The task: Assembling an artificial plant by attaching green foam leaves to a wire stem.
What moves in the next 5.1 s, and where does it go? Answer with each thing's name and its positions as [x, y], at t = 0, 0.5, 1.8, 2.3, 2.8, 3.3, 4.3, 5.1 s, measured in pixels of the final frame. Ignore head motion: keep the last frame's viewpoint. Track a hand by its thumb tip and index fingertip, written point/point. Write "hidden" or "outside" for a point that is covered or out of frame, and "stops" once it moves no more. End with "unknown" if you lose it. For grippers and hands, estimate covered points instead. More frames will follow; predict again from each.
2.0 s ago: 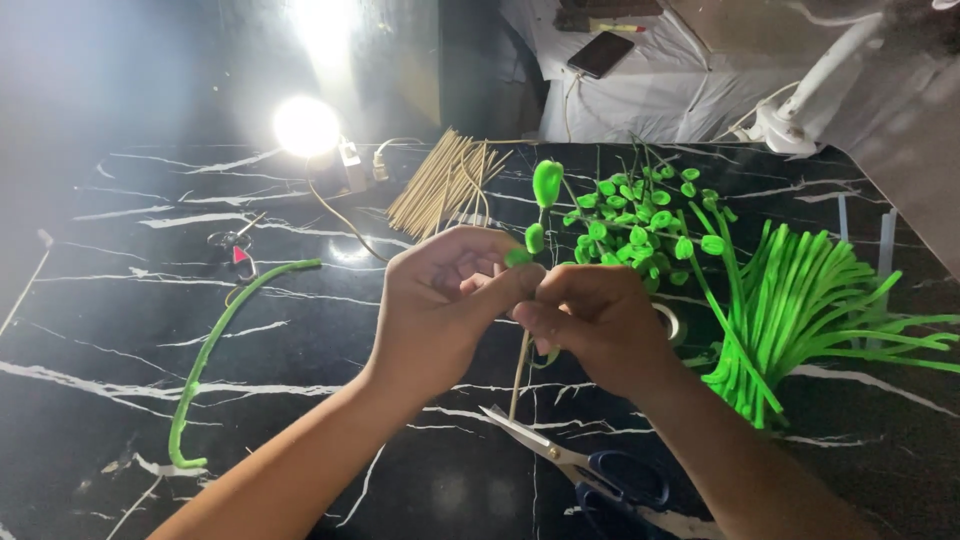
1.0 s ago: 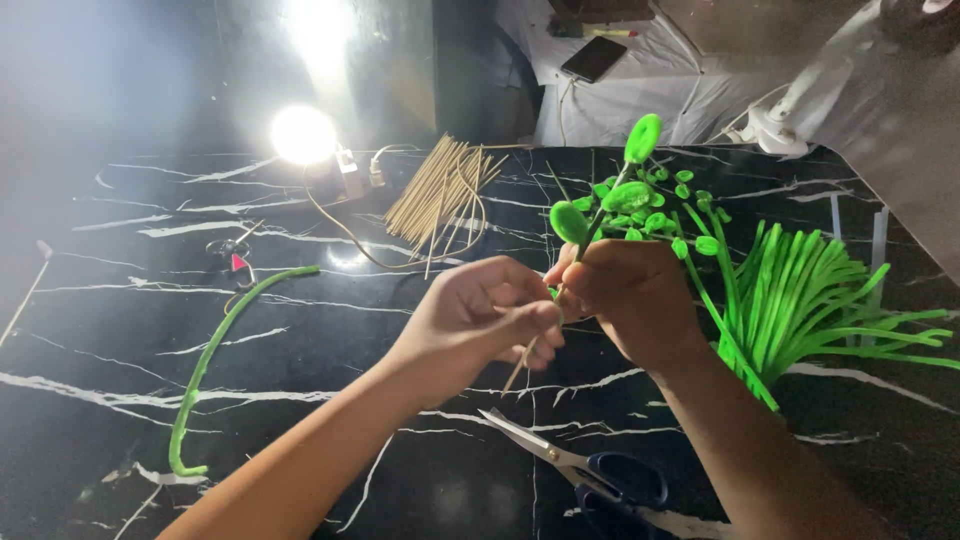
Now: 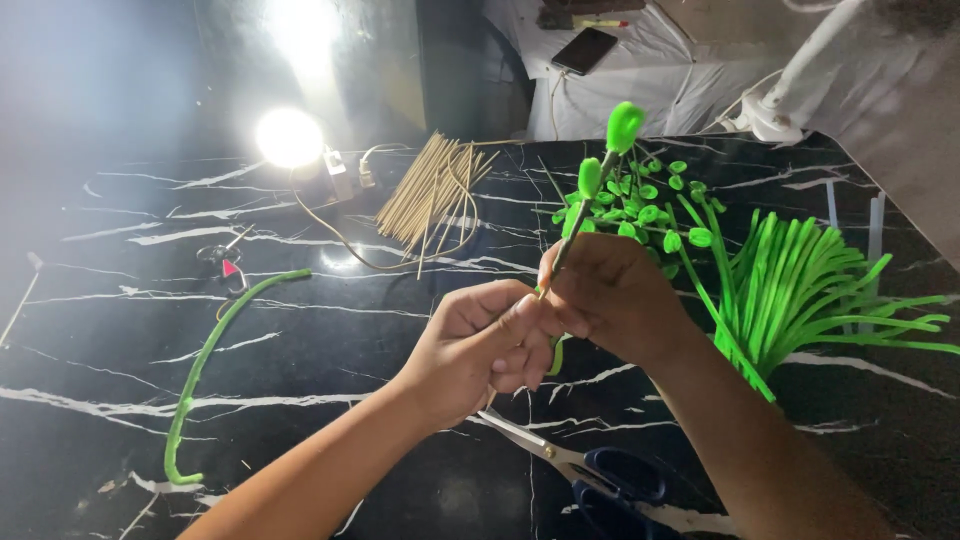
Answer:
wooden stem with green leaves: [567, 245] [567, 235] [226, 82] [309, 133] [402, 190] [439, 279] [443, 288] [466, 280]
roll of green floral tape: hidden hidden [660, 358] [686, 349] [667, 379] stops
green pipe-cleaner leaf: hidden hidden [516, 296] [516, 296] [516, 296] [529, 302] [498, 301] [463, 307]
left hand: [533, 302]/[559, 325] [535, 295]/[552, 302] [281, 157]/[255, 169] [253, 226]/[209, 194] [373, 262]/[424, 287] [442, 331]/[461, 341] [455, 343]/[466, 356] [447, 336]/[466, 321]
right hand: [551, 278]/[539, 286] [551, 275]/[540, 275] [652, 329]/[663, 355] [688, 329]/[689, 322] [526, 294]/[521, 270] [513, 313]/[513, 313] [503, 303]/[506, 289] [471, 313]/[479, 297]

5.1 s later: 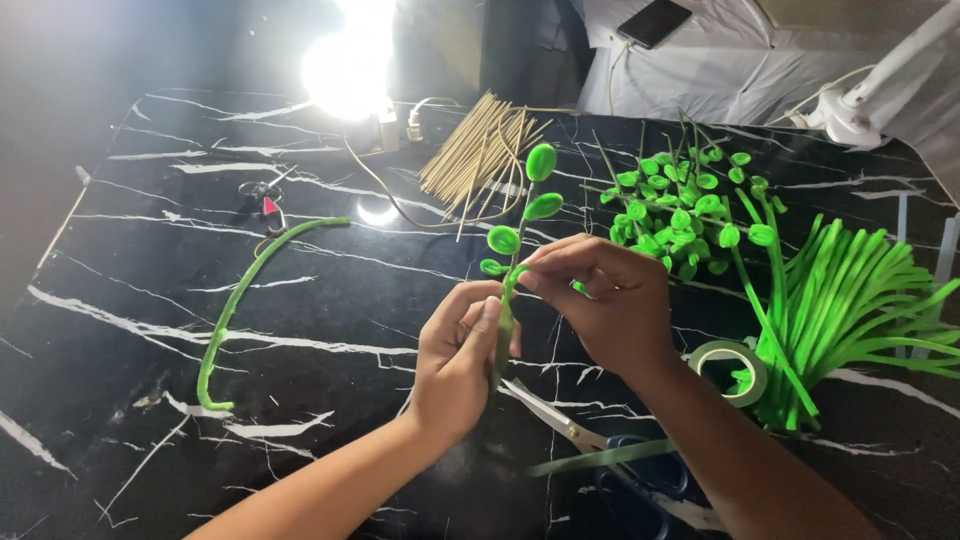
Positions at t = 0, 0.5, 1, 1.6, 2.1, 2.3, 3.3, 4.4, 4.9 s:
wooden stem with green leaves: [518, 247] [527, 247] [520, 243] [512, 244] [521, 244] [525, 244] [534, 243] [541, 241] [543, 242]
green pipe-cleaner leaf: [516, 274] [525, 272] [530, 267] [527, 262] [530, 266] [531, 265] [539, 262] stops
left hand: [491, 303]/[512, 291] [510, 296]/[526, 301] [506, 288]/[520, 309] [496, 284]/[514, 311] [501, 290]/[517, 307] [510, 293]/[520, 309] [502, 296]/[521, 305] [506, 294]/[523, 289] [505, 292]/[523, 285]
right hand: [521, 282]/[533, 266] [530, 274]/[539, 267] [522, 290]/[552, 256] [529, 283]/[523, 280] [522, 277]/[519, 272] [523, 278]/[522, 269] [527, 279]/[521, 277] [523, 276]/[515, 289] [521, 277]/[514, 289]

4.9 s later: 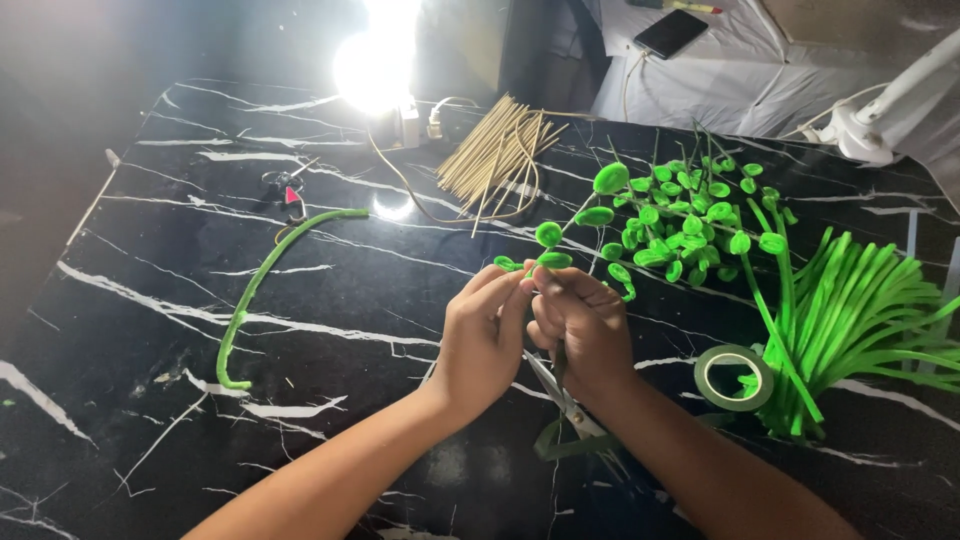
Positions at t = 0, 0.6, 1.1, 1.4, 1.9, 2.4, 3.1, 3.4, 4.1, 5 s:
wooden stem with green leaves: [559, 237] [553, 238] [556, 238] [573, 235] [556, 232] [593, 256] [594, 231] [599, 238] [578, 241] [531, 218]
green pipe-cleaner leaf: [555, 261] [559, 256] [564, 251] [562, 256] [557, 255] [569, 287] [582, 255] [613, 257] [580, 271] [542, 213]
left hand: [521, 284]/[538, 278] [526, 280]/[545, 309] [536, 278]/[551, 292] [530, 280]/[549, 295] [531, 275]/[546, 311] [555, 315]/[561, 353] [551, 281]/[567, 294] [562, 291]/[578, 302] [549, 282]/[563, 308] [524, 258]/[536, 266]
right hand: [537, 271]/[529, 282] [544, 271]/[541, 273] [549, 271]/[544, 271] [547, 269]/[551, 267] [549, 268]/[548, 260] [565, 300]/[556, 321] [572, 276]/[553, 275] [570, 293]/[573, 298] [560, 286]/[558, 286] [574, 268]/[558, 265]

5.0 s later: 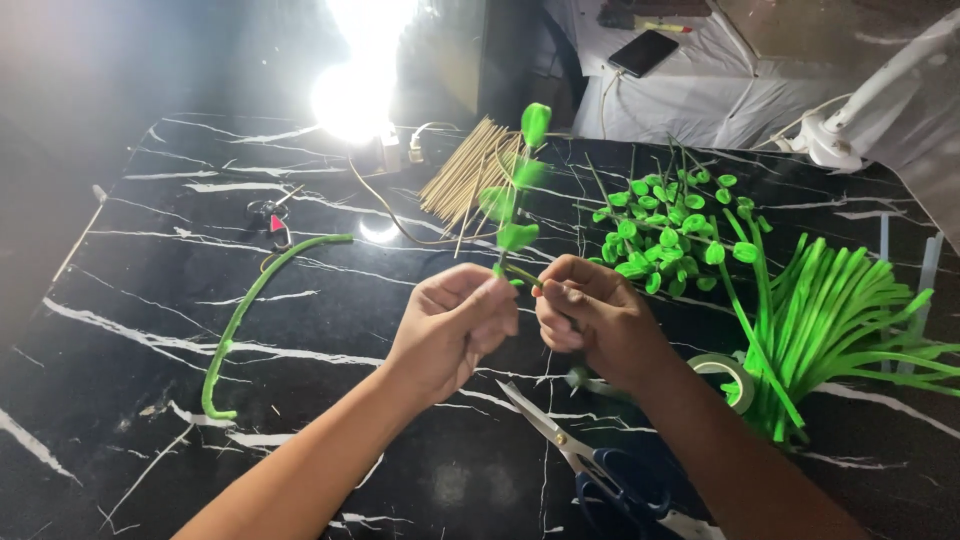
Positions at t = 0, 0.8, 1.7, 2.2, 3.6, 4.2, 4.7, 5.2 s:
wooden stem with green leaves: [507, 240] [530, 245] [550, 253] [564, 256] [532, 286] [516, 331] [555, 263] [465, 228]
green pipe-cleaner leaf: [518, 235] [543, 250] [557, 270] [587, 261] [541, 305] [527, 337] [569, 259] [474, 215]
left hand: [501, 279]/[513, 287] [504, 285]/[524, 319] [519, 308]/[542, 323] [523, 319]/[542, 326] [521, 281]/[539, 249] [532, 281]/[505, 288] [552, 330]/[551, 323] [463, 274]/[466, 279]
right hand: [551, 286]/[536, 284] [535, 297]/[530, 299] [536, 304]/[535, 306] [538, 300]/[530, 313] [522, 340]/[519, 358] [517, 387]/[515, 403] [546, 302]/[544, 307] [569, 303]/[564, 314]

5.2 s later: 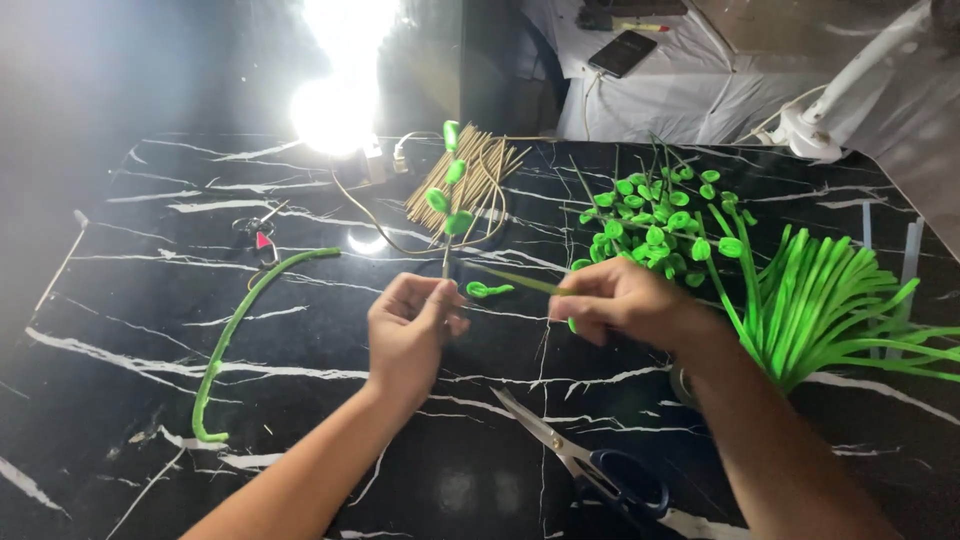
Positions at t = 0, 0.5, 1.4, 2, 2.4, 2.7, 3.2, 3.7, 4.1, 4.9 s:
wooden stem with green leaves: [449, 237] [433, 235] [441, 239] [468, 251] [473, 255] [476, 257] [483, 255] [476, 257] [484, 254] [496, 250]
green pipe-cleaner leaf: [458, 224] [443, 219] [452, 227] [479, 243] [484, 250] [488, 250] [495, 251] [487, 247] [497, 245] [503, 244]
green pipe-cleaner leaf: [480, 289] [480, 289] [523, 302] [492, 274] [499, 279] [496, 282] [498, 288] [498, 282] [496, 272] [489, 270]
left hand: [449, 283]/[452, 287] [436, 279]/[436, 292] [442, 282]/[453, 275] [478, 301]/[482, 289] [484, 303]/[489, 301] [487, 305]/[492, 306] [490, 308]/[494, 311] [487, 304]/[491, 307] [473, 306]/[492, 289] [479, 300]/[496, 284]
right hand: [556, 307]/[552, 318] [614, 310]/[602, 319] [510, 283]/[503, 271] [501, 277]/[500, 261] [499, 288]/[500, 248] [502, 282]/[503, 267] [505, 283]/[494, 285] [500, 298]/[493, 291] [503, 282]/[493, 270] [495, 275]/[496, 276]

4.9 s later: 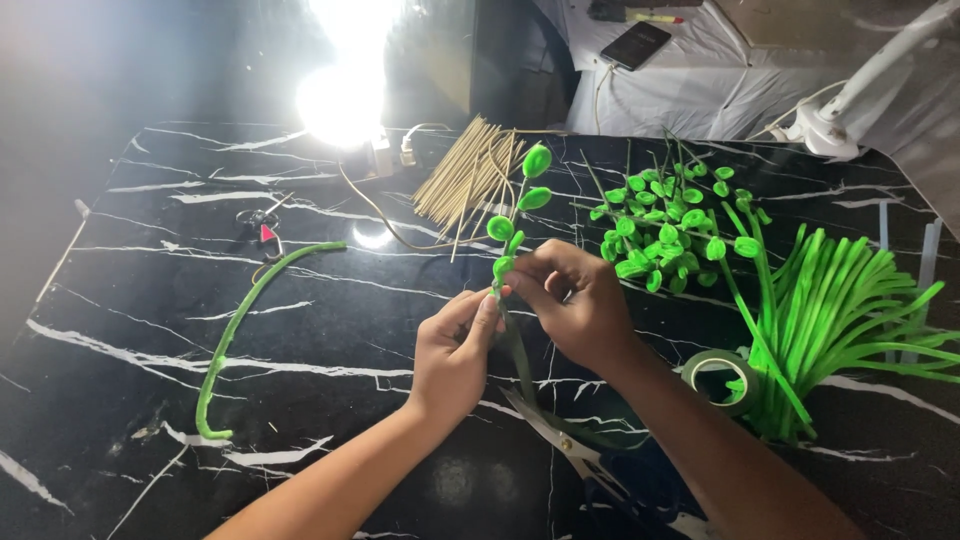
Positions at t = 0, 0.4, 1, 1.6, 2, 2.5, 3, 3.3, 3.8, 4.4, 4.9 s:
wooden stem with green leaves: [509, 247] [508, 248] [515, 249] [511, 249] [508, 248] [517, 250] [512, 257] [521, 248] [524, 241] [541, 241] [552, 243]
green pipe-cleaner leaf: [516, 241] [518, 243] [523, 249] [519, 246] [515, 247] [528, 257] [525, 254] [536, 246] [535, 241] [564, 229] [581, 235]
green pipe-cleaner leaf: [502, 268] [499, 270] [497, 271] [499, 273] [496, 271] [505, 276] [499, 279] [506, 271] [510, 259] [544, 270] [551, 267]
left hand: [489, 299]/[507, 282] [493, 297]/[508, 288] [494, 301]/[512, 299] [496, 297]/[513, 301] [490, 299]/[507, 306] [503, 297]/[528, 320] [504, 283]/[501, 279] [499, 279]/[498, 285] [506, 285]/[517, 290] [521, 301]/[535, 304] [517, 303]/[527, 310]
right hand: [507, 273]/[509, 275] [509, 278]/[506, 270] [504, 284]/[511, 271] [518, 293]/[515, 291] [497, 297]/[493, 295] [514, 293]/[509, 290] [516, 292]/[505, 297] [518, 288]/[511, 294] [521, 284]/[511, 280] [531, 292]/[531, 303] [521, 299]/[532, 303]

